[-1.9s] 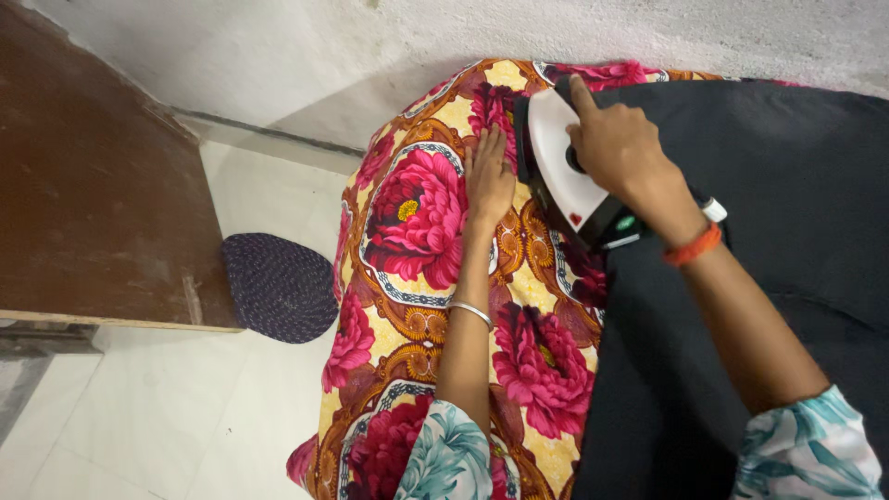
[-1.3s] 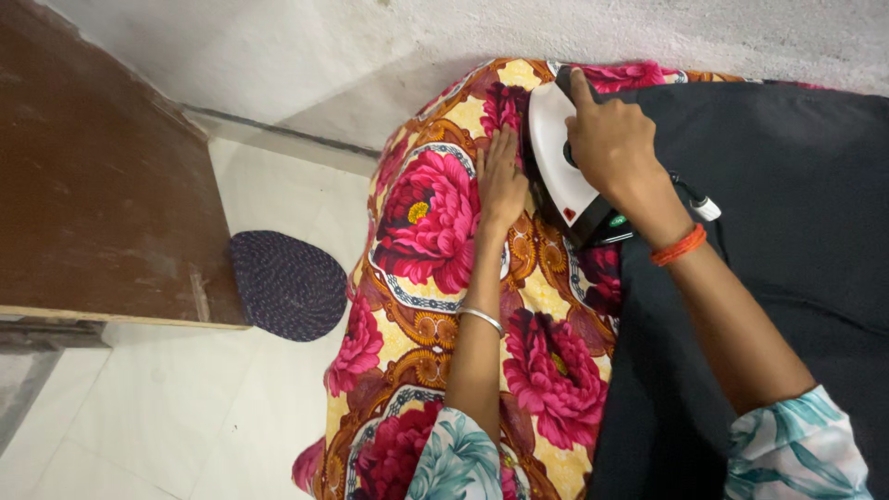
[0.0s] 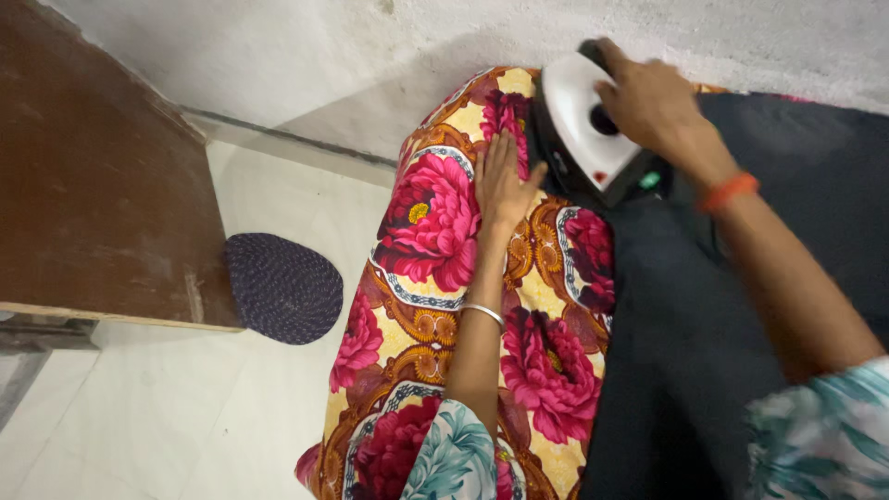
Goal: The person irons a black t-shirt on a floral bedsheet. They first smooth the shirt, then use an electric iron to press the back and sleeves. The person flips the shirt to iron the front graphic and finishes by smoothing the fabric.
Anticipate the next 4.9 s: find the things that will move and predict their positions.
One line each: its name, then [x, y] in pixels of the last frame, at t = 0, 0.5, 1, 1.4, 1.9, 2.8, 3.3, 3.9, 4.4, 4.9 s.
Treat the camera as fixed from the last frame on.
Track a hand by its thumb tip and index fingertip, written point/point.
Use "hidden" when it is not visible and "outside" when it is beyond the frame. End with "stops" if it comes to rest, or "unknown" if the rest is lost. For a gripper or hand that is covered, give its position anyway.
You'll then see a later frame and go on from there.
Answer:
white and black electric iron: [594, 128] [656, 182] [663, 179] [675, 214] [701, 321] hidden outside outside outside outside
left hand: [539, 170]/[509, 136] [546, 179]/[557, 145] [557, 174]/[554, 142] [559, 171]/[558, 141] [544, 168]/[545, 142] outside outside outside outside outside
right hand: [598, 86]/[601, 37] [667, 156]/[668, 102] [666, 149]/[675, 95] [681, 189]/[698, 130] [695, 288]/[721, 231] unknown

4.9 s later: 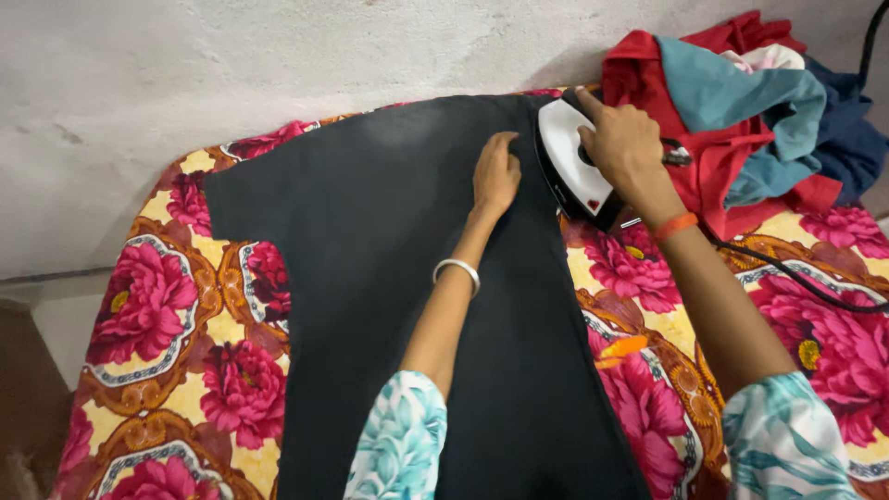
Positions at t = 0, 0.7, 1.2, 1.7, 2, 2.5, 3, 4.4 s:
white and black electric iron: [583, 157] [596, 141] [609, 144] [542, 137] [529, 126] [560, 127] [579, 136] [577, 138]
left hand: [512, 155]/[513, 135] [533, 177]/[534, 147] [531, 180]/[530, 150] [476, 146]/[459, 117] [466, 147]/[455, 122] [503, 163]/[502, 141] [523, 173]/[525, 145] [523, 171]/[519, 140]
right hand: [583, 129]/[582, 86] [599, 111]/[595, 73] [619, 118]/[628, 77] [541, 107]/[540, 70] [520, 99]/[520, 67] [565, 92]/[556, 63] [583, 105]/[581, 69] [581, 113]/[578, 72]

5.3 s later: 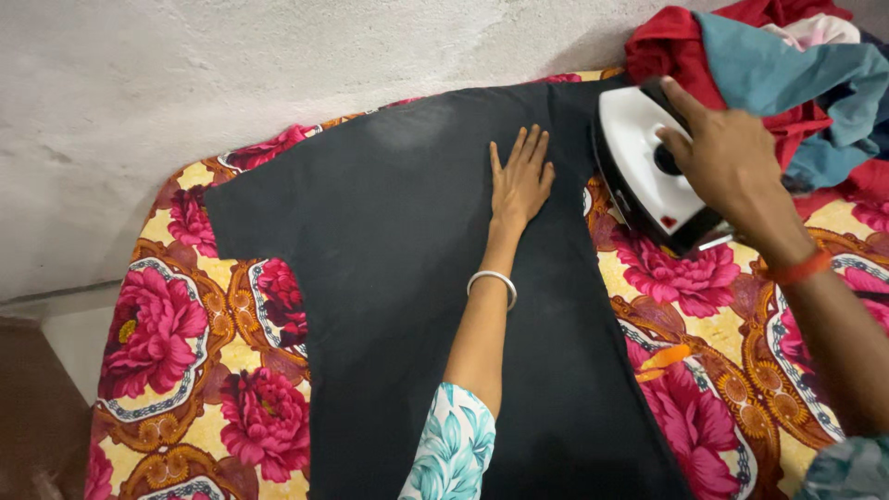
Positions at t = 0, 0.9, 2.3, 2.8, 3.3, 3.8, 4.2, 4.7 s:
white and black electric iron: [657, 164] [607, 119] [620, 122] [627, 119] [748, 275] outside [843, 360] [809, 321]
left hand: [549, 166]/[545, 132] [545, 162]/[542, 129] [547, 164]/[541, 134] [547, 164]/[543, 133] [573, 201]/[566, 175] [675, 346]/[666, 307] [722, 454]/[704, 389] [714, 457]/[703, 397]
right hand: [659, 135]/[666, 82] [609, 80]/[600, 37] [638, 82]/[624, 37] [645, 88]/[625, 40] [766, 267]/[771, 190] outside outside outside

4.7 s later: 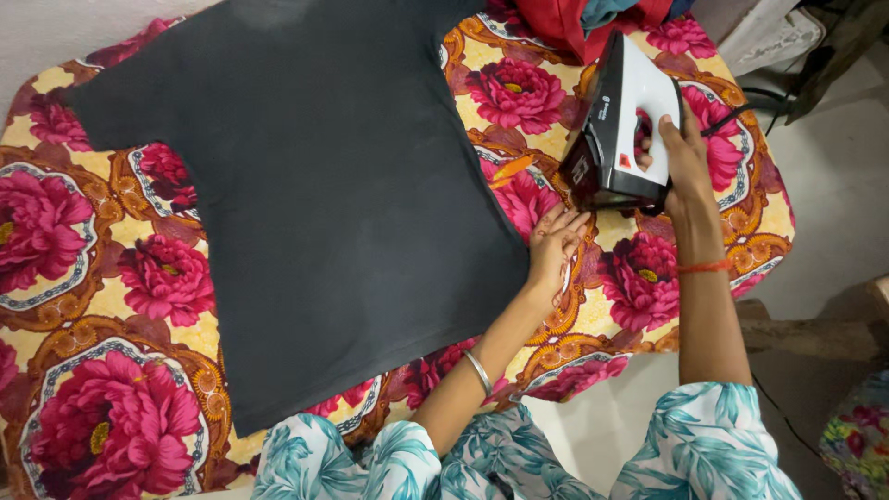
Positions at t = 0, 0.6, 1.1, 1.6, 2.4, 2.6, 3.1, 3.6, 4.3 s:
white and black electric iron: [625, 132] [623, 136] [631, 159] stops
black t-shirt with white print: [333, 169] [333, 169] [333, 169] [333, 169] [333, 169] [333, 169] [344, 152] [342, 154] [374, 167]
left hand: [572, 236]/[563, 203] [582, 228]/[570, 202] [529, 225]/[518, 195] [304, 230]/[288, 204] [187, 147]/[193, 161] [214, 131]/[195, 133] [199, 123]/[170, 124] [197, 104]/[117, 86] [337, 112]/[312, 73]
right hand: [664, 118]/[671, 92] [655, 132]/[692, 110] [572, 190]/[572, 175] [320, 266]/[312, 248] [212, 340]/[211, 300] [224, 336]/[223, 298] [232, 324]/[222, 288] [285, 283]/[267, 256] [364, 295]/[369, 248]

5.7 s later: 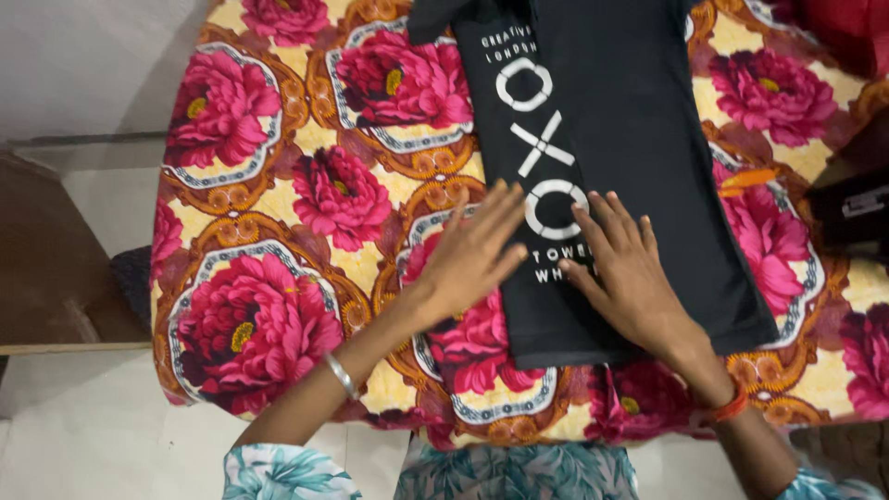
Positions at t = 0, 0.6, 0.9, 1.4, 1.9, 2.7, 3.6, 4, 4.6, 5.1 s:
black t-shirt with white print: [590, 132] [610, 115] [587, 109] [592, 118] [591, 120] [591, 120] [591, 120] [596, 120] [601, 132] [601, 134]
left hand: [522, 253]/[519, 203] [441, 43]/[414, 11] outside outside outside [562, 51]/[540, 13] [595, 355]/[565, 253] [587, 380]/[557, 273] [530, 363]/[546, 289] [558, 382]/[550, 324]
right hand: [567, 266]/[582, 208] [486, 28]/outside [468, 0]/outside outside outside [682, 36]/[705, 16] [605, 283]/[631, 249] [606, 303]/[589, 284] [582, 331]/[555, 281] [599, 338]/[606, 275]

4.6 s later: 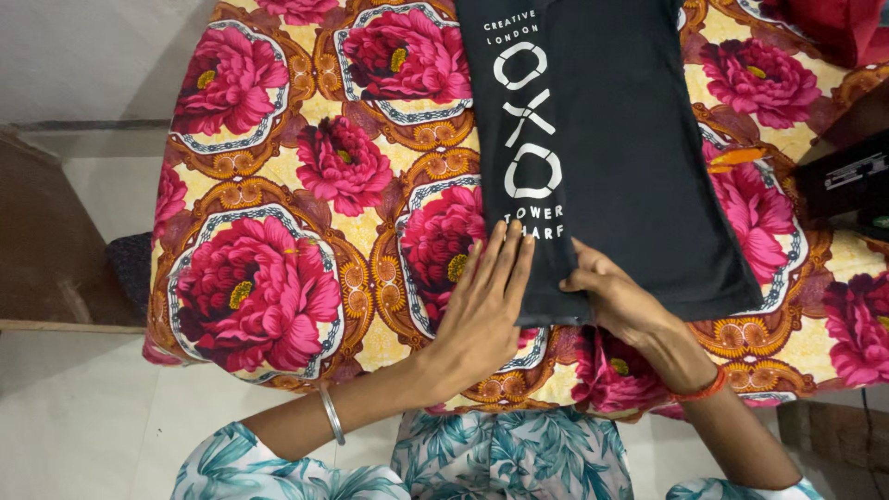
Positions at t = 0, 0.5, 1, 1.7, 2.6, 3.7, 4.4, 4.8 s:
black t-shirt with white print: [583, 104] [583, 106] [583, 106] [583, 106] [566, 103] [547, 99] stops
left hand: [510, 316]/[526, 238] [537, 336]/[530, 280] [536, 246]/[535, 191] [659, 164]/[654, 144] [626, 16]/[609, 30] [552, 51]/[546, 18] [569, 66]/[561, 29] [595, 72]/[575, 28]
right hand: [561, 285]/[536, 241] [577, 292]/[586, 233] [587, 267]/[587, 221] [724, 225]/[749, 221] [635, 272]/[631, 230] [618, 218]/[619, 192] [618, 126]/[625, 104] [686, 132]/[695, 106]

